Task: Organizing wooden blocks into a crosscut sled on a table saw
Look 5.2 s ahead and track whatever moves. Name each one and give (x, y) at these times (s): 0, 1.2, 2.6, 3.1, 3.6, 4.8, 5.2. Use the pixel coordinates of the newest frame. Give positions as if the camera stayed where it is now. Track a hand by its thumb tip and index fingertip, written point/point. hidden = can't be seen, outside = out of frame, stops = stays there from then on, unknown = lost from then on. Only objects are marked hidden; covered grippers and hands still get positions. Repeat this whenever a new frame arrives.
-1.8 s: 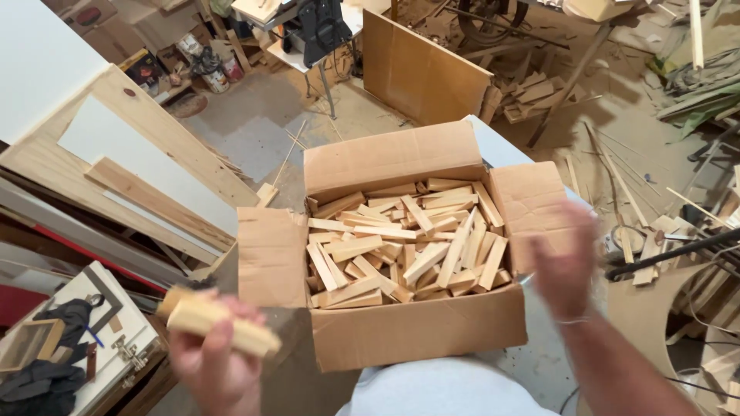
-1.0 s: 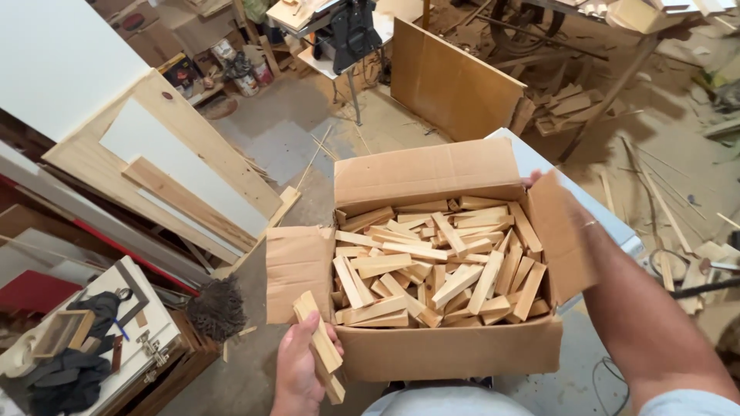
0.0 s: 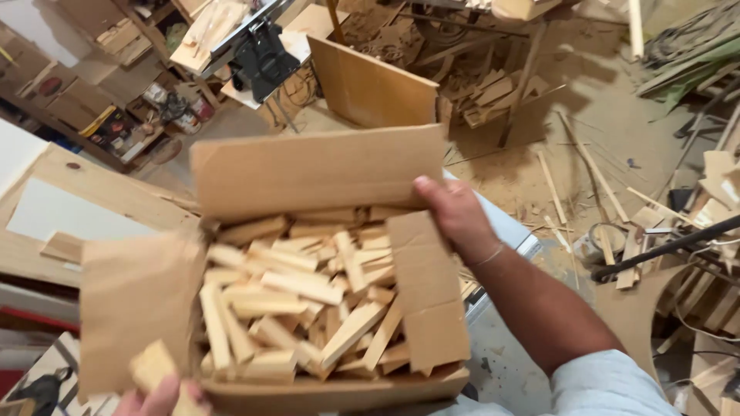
cardboard box of wooden blocks: (318, 289) (495, 182) (494, 181) (506, 182) (471, 212) stops
bundle of wooden blocks: (164, 376) (403, 147) (473, 245) (393, 262) (374, 313) hidden hidden
small pine block: hidden hidden hidden hidden hidden (378, 338) (409, 324)
left hand: (176, 376)/(192, 393) (417, 138)/(402, 145) (497, 260)/(453, 213) (410, 269)/(397, 263) (377, 318)/(360, 303) (370, 349)/(370, 347) (378, 361)/(378, 357)
right hand: (418, 180)/(407, 187) (631, 151)/(624, 157) (607, 176)/(620, 149) (599, 176)/(622, 161) unknown

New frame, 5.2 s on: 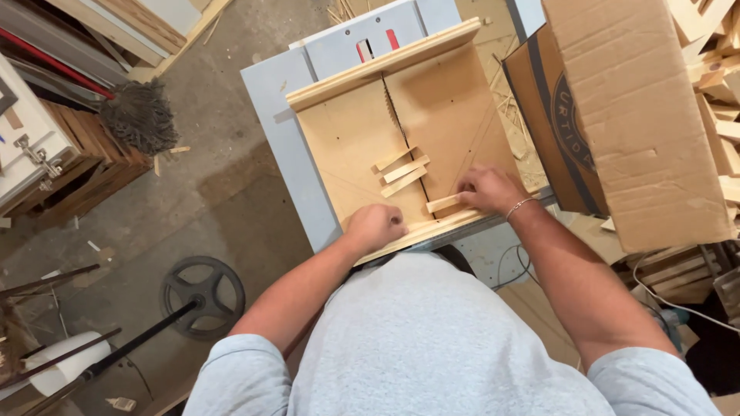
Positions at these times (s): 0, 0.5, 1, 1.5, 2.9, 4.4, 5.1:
small pine block: hidden (404, 226) (442, 214) (456, 212) stops
small pine block: (405, 181) (405, 181) (405, 181) (405, 181) (405, 181) (450, 191) (455, 192)
small pine block: (406, 169) (406, 169) (406, 169) (406, 169) (406, 169) (406, 169) (424, 177)
left hand: (403, 229)/(401, 224) (386, 238)/(387, 231) (431, 214)/(433, 206) (430, 220)/(431, 207) (429, 212)/(433, 203) (423, 201)/(424, 195) (427, 209)/(423, 201)
right hand: (457, 199)/(457, 192) (458, 204)/(452, 207) (466, 180)/(459, 177) (466, 199)/(456, 197) (471, 189)/(464, 192) (467, 186)/(469, 183) (491, 172)/(477, 173)

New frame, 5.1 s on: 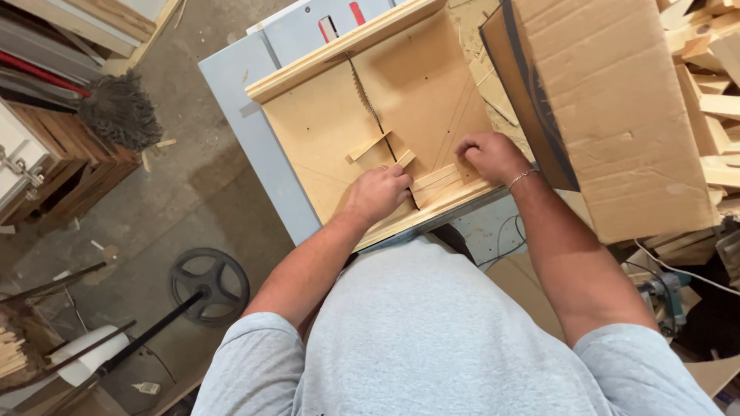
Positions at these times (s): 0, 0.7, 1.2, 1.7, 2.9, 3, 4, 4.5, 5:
small pine block: (402, 162) (411, 148) (425, 168) (428, 167) stops
thin pine block: (369, 146) (369, 146) (373, 141) (370, 144) (370, 144) (370, 144) (424, 160) stops
left hand: (407, 196)/(401, 189) (411, 165)/(399, 157) (370, 157)/(361, 153) (403, 175)/(406, 169) (402, 182)/(405, 176) (391, 169)/(395, 163) (404, 164)/(407, 155) (407, 167)/(404, 165) (405, 170)/(404, 167)
right hand: (470, 154)/(456, 156) (427, 143)/(427, 139) (420, 171)/(422, 164) (464, 153)/(452, 156) (458, 157)/(446, 159) (461, 155)/(446, 153) (443, 150)/(438, 147) (461, 146)/(445, 144) (465, 146)/(448, 145)

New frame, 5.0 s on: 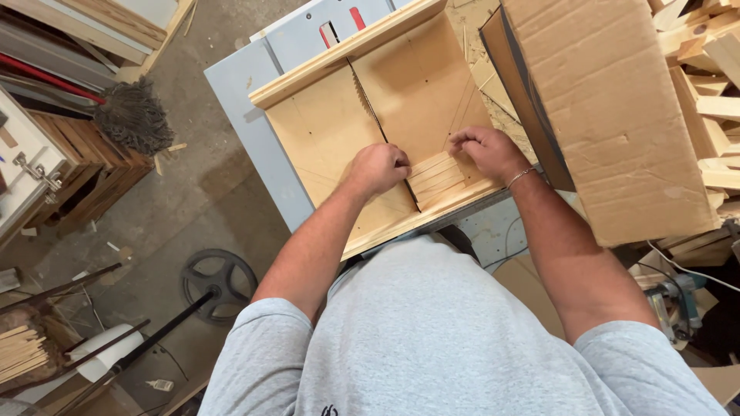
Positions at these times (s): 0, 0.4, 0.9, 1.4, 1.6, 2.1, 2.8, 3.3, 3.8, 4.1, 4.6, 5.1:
thin pine block: (429, 164) (430, 163) (430, 159) (424, 153) (425, 130) (444, 135) (429, 119) stops
pale wooden block: hidden hidden hidden hidden hidden hidden outside (690, 141) (363, 138) (381, 161) (383, 160) (388, 161)
left hand: (407, 172)/(407, 169) (409, 175)/(410, 168) (408, 168)/(403, 159) (403, 156)/(401, 149) (405, 136)/(400, 123) (434, 135)/(431, 132) (375, 155)/(372, 157) (483, 196)/(470, 100) (380, 134)/(374, 148) (386, 157)/(386, 169) stops
right hand: (467, 147)/(450, 146) (467, 146)/(450, 143) (466, 145)/(451, 142) (451, 146)/(439, 138) (455, 144)/(449, 126) outside/(651, 241) outside (622, 143)/(549, 94) (737, 110)/(733, 57) outside outside outside

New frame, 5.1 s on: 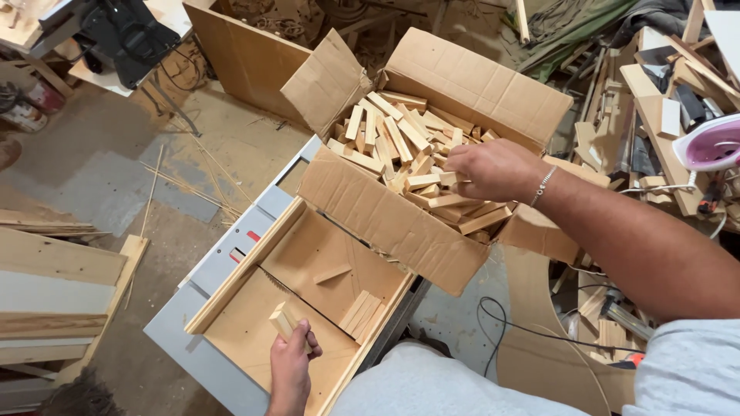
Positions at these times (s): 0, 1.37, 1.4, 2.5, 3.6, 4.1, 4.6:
pale wooden block: (286, 322) (296, 343) (299, 346) (270, 375) stops
handful of wooden blocks: (453, 173) (450, 233) (441, 250) (289, 339) hidden hidden hidden
small pine block: hidden hidden hidden hidden (324, 306) (347, 295) (350, 299)
left hand: (302, 322)/(306, 331) (305, 339)/(309, 346) (306, 340)/(309, 345) (265, 361)/(269, 342) (321, 325)/(313, 320) (337, 309)/(339, 301) (338, 309)/(341, 305)
right hand: (462, 187)/(467, 187) (446, 244)/(444, 236) (436, 262)/(437, 257) (312, 337)/(312, 329) (349, 290)/(344, 287) (363, 284)/(352, 277) (364, 287)/(353, 289)

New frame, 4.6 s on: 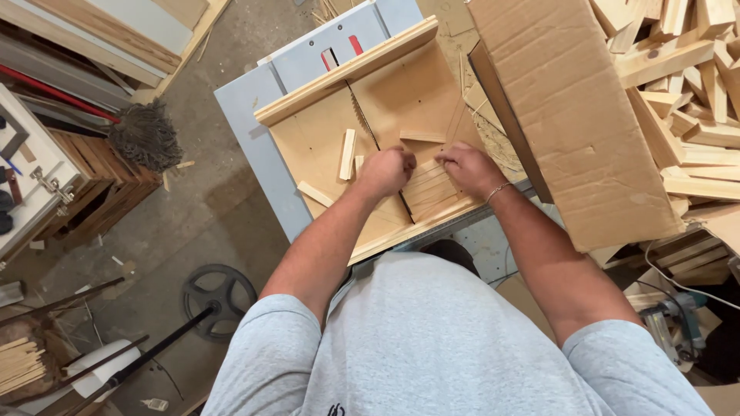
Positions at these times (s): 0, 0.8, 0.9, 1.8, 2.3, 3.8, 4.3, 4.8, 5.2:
small pine block: (425, 168) (418, 173) (418, 173) (414, 176) (410, 178) (382, 171) (369, 189) (406, 175) (408, 173)
small pine block: (347, 154) (350, 148) (351, 148) (346, 160) (348, 158) (358, 211) (371, 208) stops
left hand: (409, 171)/(413, 168) (356, 166)/(345, 161) (354, 164)/(344, 159) (342, 173)/(335, 166) (343, 172)/(336, 166) (359, 222)/(351, 201) (358, 201)/(354, 181) (379, 179)/(378, 182) (391, 163)/(389, 178)
right hand: (447, 164)/(434, 159) (435, 168)/(426, 164) (435, 169)/(425, 164) (413, 174)/(414, 169) (415, 172)/(415, 168) (391, 185)/(387, 176) (392, 186)/(383, 175) (428, 175)/(427, 155) (432, 165)/(426, 163)

